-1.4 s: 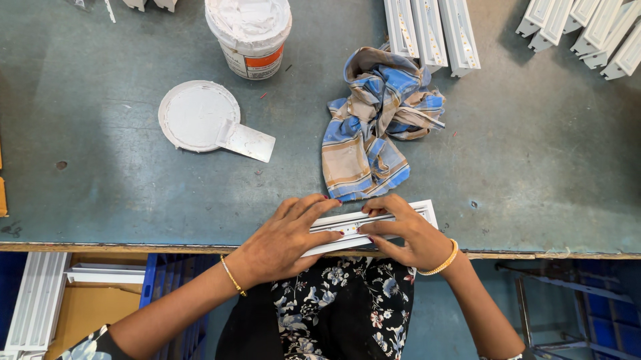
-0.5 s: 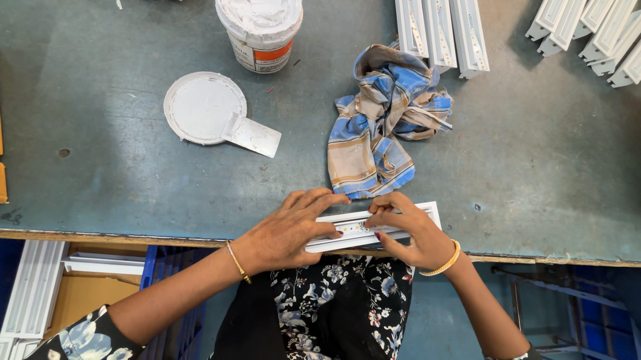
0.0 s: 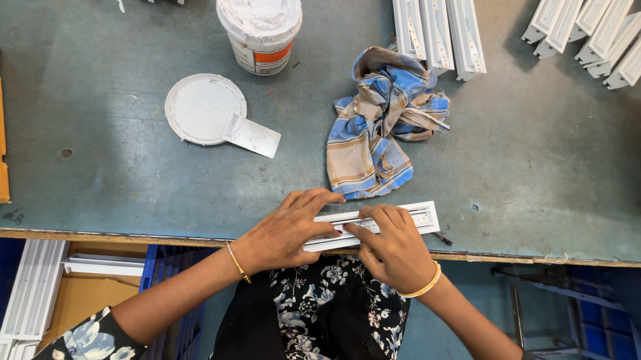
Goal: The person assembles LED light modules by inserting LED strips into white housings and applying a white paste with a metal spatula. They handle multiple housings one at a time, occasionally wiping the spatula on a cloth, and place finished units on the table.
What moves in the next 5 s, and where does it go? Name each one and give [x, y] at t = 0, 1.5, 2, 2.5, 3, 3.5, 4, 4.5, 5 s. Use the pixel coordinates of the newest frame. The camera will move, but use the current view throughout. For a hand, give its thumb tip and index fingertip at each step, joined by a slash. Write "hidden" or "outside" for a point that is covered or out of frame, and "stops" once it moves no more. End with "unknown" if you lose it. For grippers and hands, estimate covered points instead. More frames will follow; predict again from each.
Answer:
white LED light housing: [363, 226] [363, 228] [356, 229] [352, 236] [372, 247] [379, 242] [377, 230] [375, 228] [373, 235]
left hand: [320, 256]/[334, 236] [311, 264]/[326, 236] [311, 258]/[321, 236] [306, 265]/[318, 243] [325, 273]/[342, 249] [321, 271]/[328, 243] [314, 257]/[304, 217] [308, 255]/[300, 218] [302, 261]/[296, 224]
right hand: [362, 247]/[349, 226] [365, 231]/[367, 210] [352, 236]/[345, 209] [365, 228]/[358, 212] [384, 257]/[376, 239] [391, 258]/[368, 242] [363, 250]/[349, 231] [318, 237]/[316, 216] [315, 241]/[315, 221]

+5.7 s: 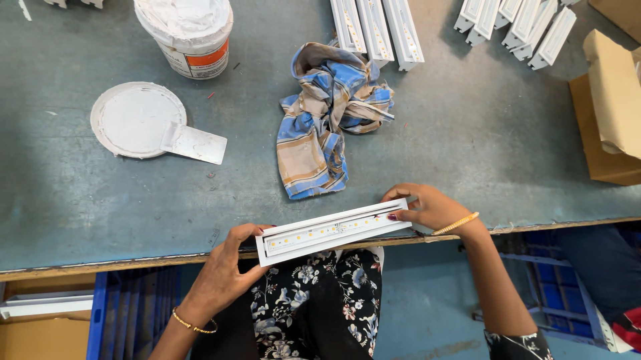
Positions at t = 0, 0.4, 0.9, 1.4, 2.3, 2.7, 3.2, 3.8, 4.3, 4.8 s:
white LED light housing: [335, 231] [337, 227] [336, 227] [337, 232] [337, 228] [335, 231] [396, 193] [543, 138] stops
blue and beige checked cloth: [329, 117] [329, 117] [329, 117] [329, 117] [329, 117] [329, 117] [329, 117] [329, 117] [337, 132] [414, 140]
left hand: [274, 265]/[258, 231] [314, 267]/[328, 234] [318, 256]/[327, 235] [317, 271]/[326, 246] [320, 270]/[327, 246] [317, 274]/[324, 251] [324, 255]/[333, 219] [336, 182]/[317, 138] [360, 106]/[351, 109] [448, 144]/[453, 142]
right hand: [392, 217]/[385, 205] [392, 217]/[389, 205] [396, 217]/[391, 207] [412, 222]/[394, 211] [392, 223]/[396, 212] [414, 248]/[398, 209] [468, 226]/[467, 195] [511, 149]/[548, 132] [340, 138]/[340, 132] [431, 170]/[446, 147]

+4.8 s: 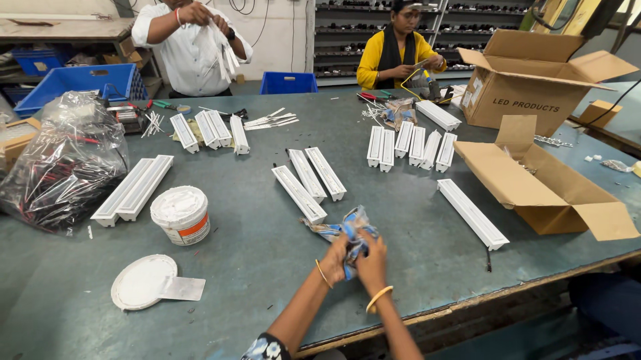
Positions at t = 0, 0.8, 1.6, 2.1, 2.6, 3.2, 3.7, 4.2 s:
blue and beige checked cloth: [349, 238] [426, 233] stops
white LED light housing: [298, 194] [327, 205] [259, 328] [245, 328] [237, 334] [273, 310] [275, 352] outside
narrow white LED strip: [299, 194] [332, 206] [275, 323] [260, 329] [250, 331] [279, 297] [272, 337] [204, 359]
left hand: [355, 228]/[363, 227] [317, 206]/[324, 186] [238, 348]/[235, 318] [230, 350]/[216, 314] outside/[177, 336] outside/[228, 342] [193, 289]/[227, 280] [103, 309]/[142, 312]
right hand: [359, 254]/[359, 232] [461, 228]/[460, 229] [342, 296]/[337, 272] [316, 302]/[312, 298] [271, 284]/[269, 274] [257, 342]/[275, 317] outside/[284, 345] outside

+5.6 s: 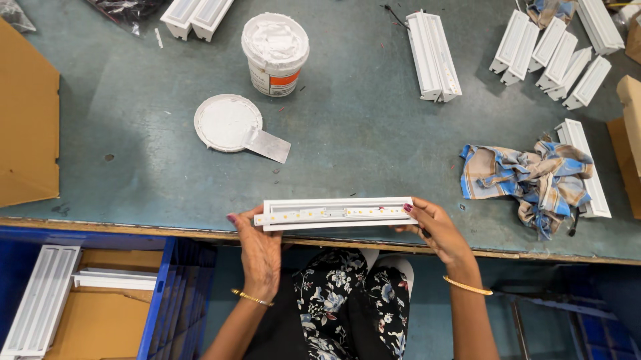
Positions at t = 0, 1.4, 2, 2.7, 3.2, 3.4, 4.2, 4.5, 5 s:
white LED light housing: [340, 213] [334, 212] [337, 213] [325, 208] stops
left hand: [236, 214]/[266, 202] [341, 221]/[342, 212] [338, 211]/[343, 199] [345, 205]/[344, 204] [342, 210]/[341, 207] [338, 212]/[340, 207] [338, 215]/[339, 210] [337, 224]/[337, 214] [330, 214]/[328, 210]
right hand: [409, 207]/[397, 204] [399, 216]/[397, 204] [402, 205]/[404, 210] [314, 259]/[315, 247] [308, 231]/[309, 220] [307, 231]/[308, 218] [311, 225]/[316, 208] [309, 221]/[314, 202] [322, 298]/[316, 272]

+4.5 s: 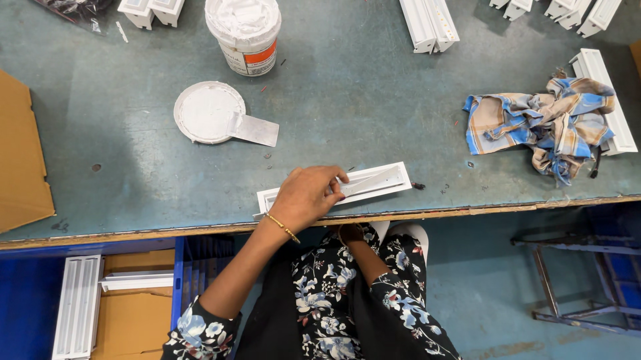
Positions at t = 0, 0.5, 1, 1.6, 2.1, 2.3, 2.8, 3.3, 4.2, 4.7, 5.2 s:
narrow white LED strip: [329, 193] [324, 188] [320, 188] [312, 179] [309, 178] [307, 179] [307, 179] [307, 180] [318, 189] [324, 190] [329, 191]
flat metal spatula: [254, 130] [254, 130] [245, 121] outside outside outside outside outside outside [280, 0] outside
left hand: [343, 197]/[341, 186] [334, 187]/[331, 183] [332, 188]/[329, 181] [322, 183]/[320, 179] [321, 182]/[319, 176] [319, 182]/[318, 176] [320, 183]/[318, 177] [320, 183]/[318, 178] [334, 195]/[328, 187] [336, 196]/[334, 191] [338, 186]/[337, 185]
right hand: [317, 198]/[320, 177] [338, 272]/[330, 248] [253, 132]/[261, 106] outside outside outside outside outside outside outside outside

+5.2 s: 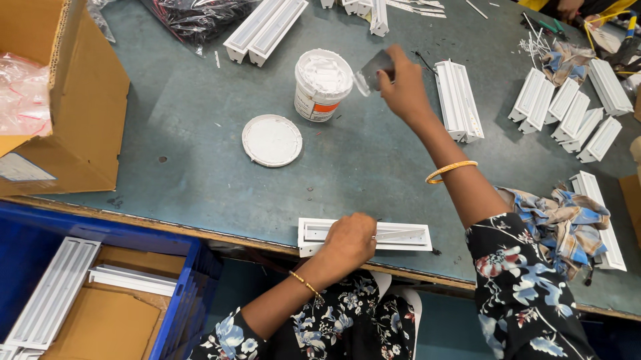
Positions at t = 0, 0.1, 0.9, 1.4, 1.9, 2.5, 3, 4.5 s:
flat metal spatula: [374, 73] [375, 71] [450, 251] [417, 248] [411, 239] [409, 230] [413, 232] [423, 228]
right hand: [382, 73]/[386, 57] [383, 69]/[387, 57] [456, 265]/[455, 248] [429, 275]/[424, 252] [428, 272]/[412, 241] [431, 252]/[415, 233] [436, 251]/[419, 235] [446, 246]/[430, 230]

